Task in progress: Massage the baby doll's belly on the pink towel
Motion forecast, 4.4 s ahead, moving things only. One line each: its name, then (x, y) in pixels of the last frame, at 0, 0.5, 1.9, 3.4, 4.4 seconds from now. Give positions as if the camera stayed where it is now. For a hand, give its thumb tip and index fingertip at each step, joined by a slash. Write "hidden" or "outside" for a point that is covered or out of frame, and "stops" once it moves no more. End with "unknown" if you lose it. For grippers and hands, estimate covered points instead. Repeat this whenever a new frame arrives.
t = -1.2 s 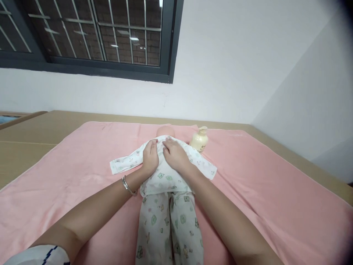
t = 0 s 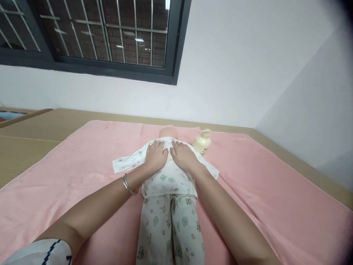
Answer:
right hand: (171, 148)/(172, 141) (172, 146)/(171, 140) (171, 146)/(171, 140) (172, 149)/(172, 151) (172, 147)/(172, 141)

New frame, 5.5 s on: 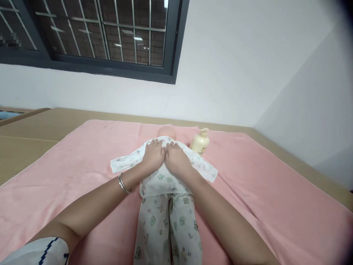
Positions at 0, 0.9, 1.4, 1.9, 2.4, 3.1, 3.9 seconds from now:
left hand: (163, 148)/(163, 142) (163, 148)/(163, 142) (163, 148)/(164, 142) (161, 146)/(162, 138) (159, 146)/(161, 138) (170, 133)/(175, 131) (183, 131)/(195, 130)
right hand: (168, 151)/(167, 144) (170, 147)/(170, 142) (170, 147)/(170, 141) (173, 144)/(169, 135) (168, 148)/(163, 141) (188, 133)/(185, 121) (191, 133)/(190, 130)

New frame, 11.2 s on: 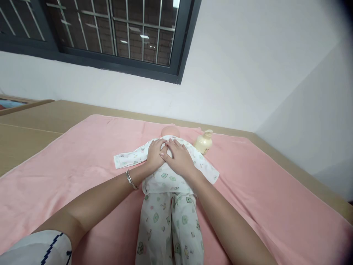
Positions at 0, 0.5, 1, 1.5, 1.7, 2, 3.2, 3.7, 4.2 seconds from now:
left hand: (166, 144)/(169, 142) (164, 145)/(169, 142) (164, 144)/(169, 141) (166, 144)/(166, 141) (169, 149)/(168, 143) (168, 145)/(169, 146) (168, 146)/(169, 145) (169, 152)/(168, 152) (168, 150)/(167, 153)
right hand: (162, 152)/(164, 143) (168, 146)/(166, 141) (169, 148)/(170, 141) (173, 151)/(169, 149) (175, 146)/(175, 141) (173, 151)/(172, 148) (175, 150)/(171, 149) (175, 148)/(171, 144) (177, 148)/(172, 149)

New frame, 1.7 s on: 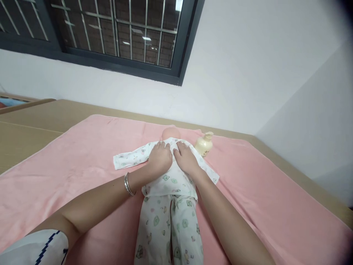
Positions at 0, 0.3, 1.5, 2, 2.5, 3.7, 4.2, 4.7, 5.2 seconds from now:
left hand: (169, 150)/(168, 144) (168, 147)/(169, 148) (168, 148)/(169, 147) (169, 154)/(168, 154) (168, 152)/(167, 154) (169, 151)/(167, 149) (169, 149)/(168, 143) (168, 149)/(170, 141) (167, 147)/(169, 140)
right hand: (175, 148)/(175, 143) (173, 153)/(172, 149) (175, 151)/(171, 151) (175, 149)/(171, 145) (177, 150)/(172, 151) (176, 149)/(173, 147) (174, 149)/(173, 143) (176, 148)/(173, 138) (172, 149)/(171, 142)

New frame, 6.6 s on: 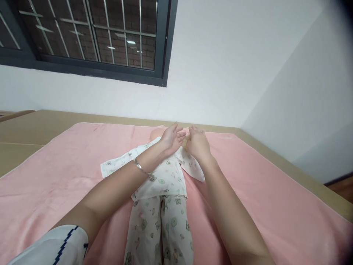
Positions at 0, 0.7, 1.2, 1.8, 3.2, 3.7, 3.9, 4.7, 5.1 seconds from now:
left hand: (177, 123)/(184, 127) (163, 140)/(178, 144) (145, 129)/(169, 124) (163, 152)/(164, 139) (116, 140)/(135, 116) (151, 141)/(153, 138) (149, 146)/(152, 143) (151, 146)/(154, 144) (153, 147)/(156, 145)
right hand: (190, 138)/(189, 127) (186, 131)/(187, 123) (149, 153)/(166, 118) (154, 146)/(158, 131) (96, 234)/(109, 159) (157, 149)/(151, 140) (157, 153)/(149, 148) (157, 153)/(160, 144) (158, 151)/(160, 142)

